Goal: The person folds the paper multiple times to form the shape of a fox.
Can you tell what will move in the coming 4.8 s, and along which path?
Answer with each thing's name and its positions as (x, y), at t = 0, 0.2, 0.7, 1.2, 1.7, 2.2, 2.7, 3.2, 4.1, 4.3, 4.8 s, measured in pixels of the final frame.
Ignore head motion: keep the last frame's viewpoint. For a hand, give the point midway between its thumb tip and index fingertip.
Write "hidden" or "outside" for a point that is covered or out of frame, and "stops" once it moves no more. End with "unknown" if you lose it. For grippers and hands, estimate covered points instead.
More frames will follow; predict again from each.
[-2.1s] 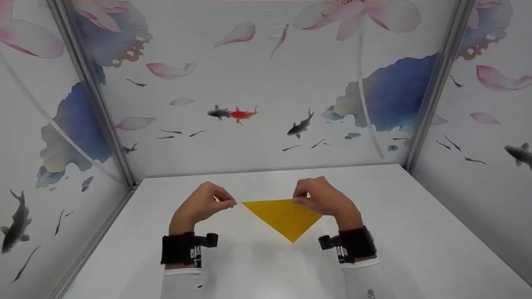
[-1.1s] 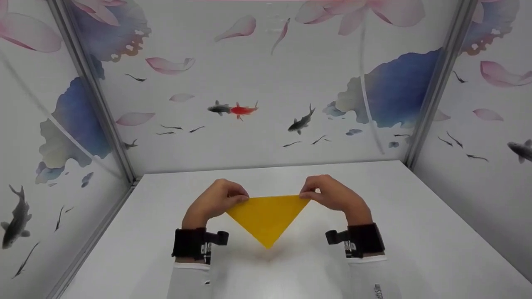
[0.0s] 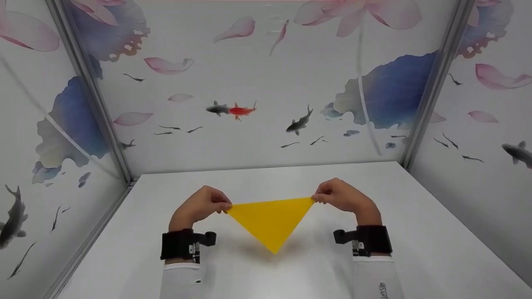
yellow origami paper: (273, 220) (274, 228) (276, 238) (278, 237) (278, 238) (281, 238) (280, 240) (276, 237) (275, 234) (278, 233) (277, 228)
left hand: (236, 207) (237, 214) (241, 227) (242, 227) (241, 226) (267, 237) (274, 242) (272, 246) (271, 245) (269, 242) (269, 227)
right hand: (317, 201) (316, 210) (317, 223) (319, 224) (319, 223) (319, 222) (302, 238) (287, 252) (292, 240) (297, 240) (293, 228)

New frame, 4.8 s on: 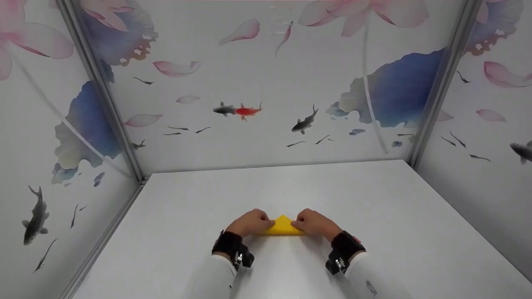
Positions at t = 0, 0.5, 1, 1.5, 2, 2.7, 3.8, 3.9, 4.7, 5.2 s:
left hand: (275, 225) (276, 223) (272, 226) (271, 228) (272, 230) (272, 232) (280, 233) (281, 234) stops

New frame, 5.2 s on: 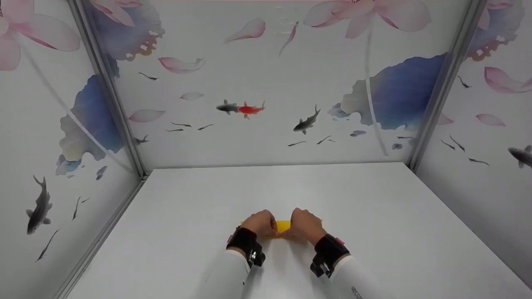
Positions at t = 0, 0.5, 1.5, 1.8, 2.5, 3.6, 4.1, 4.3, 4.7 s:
right hand: (291, 232) (293, 233) (315, 233) (317, 234) (294, 235) stops

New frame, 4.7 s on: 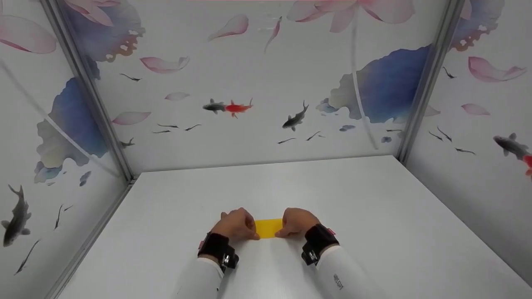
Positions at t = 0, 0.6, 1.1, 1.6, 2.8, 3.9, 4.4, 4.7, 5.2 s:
yellow origami paper: (269, 228) (273, 228) (275, 226) (277, 228) (281, 226) (277, 204) (280, 212) (279, 211) (274, 207)
left hand: (260, 235) (271, 237) (273, 232) (273, 233) (277, 225) (285, 198) (286, 194) (284, 193) (278, 191)
right hand: (286, 231) (287, 231) (287, 233) (302, 233) (308, 233) (292, 194) (291, 191) (289, 194) (286, 200)

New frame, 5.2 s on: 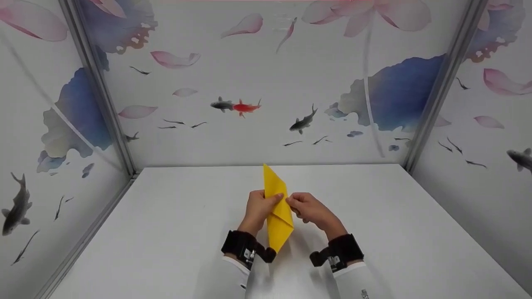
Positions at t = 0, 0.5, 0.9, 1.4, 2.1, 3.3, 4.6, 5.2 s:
yellow origami paper: (278, 210) (274, 208) (275, 205) (281, 204) (288, 212) (284, 224) (285, 229) (289, 231)
left hand: (284, 194) (279, 192) (280, 191) (286, 194) (295, 203) (281, 215) (286, 231) (287, 236)
right hand: (291, 204) (291, 221) (293, 221) (296, 207) (303, 191) (306, 234) (327, 210) (314, 225)

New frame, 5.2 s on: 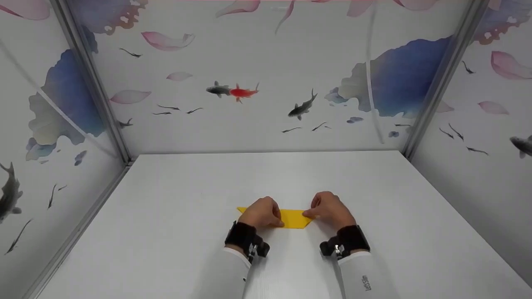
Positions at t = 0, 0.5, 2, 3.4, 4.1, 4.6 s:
right hand: (312, 212) (319, 214) (312, 204) (309, 207) (302, 213) (294, 222)

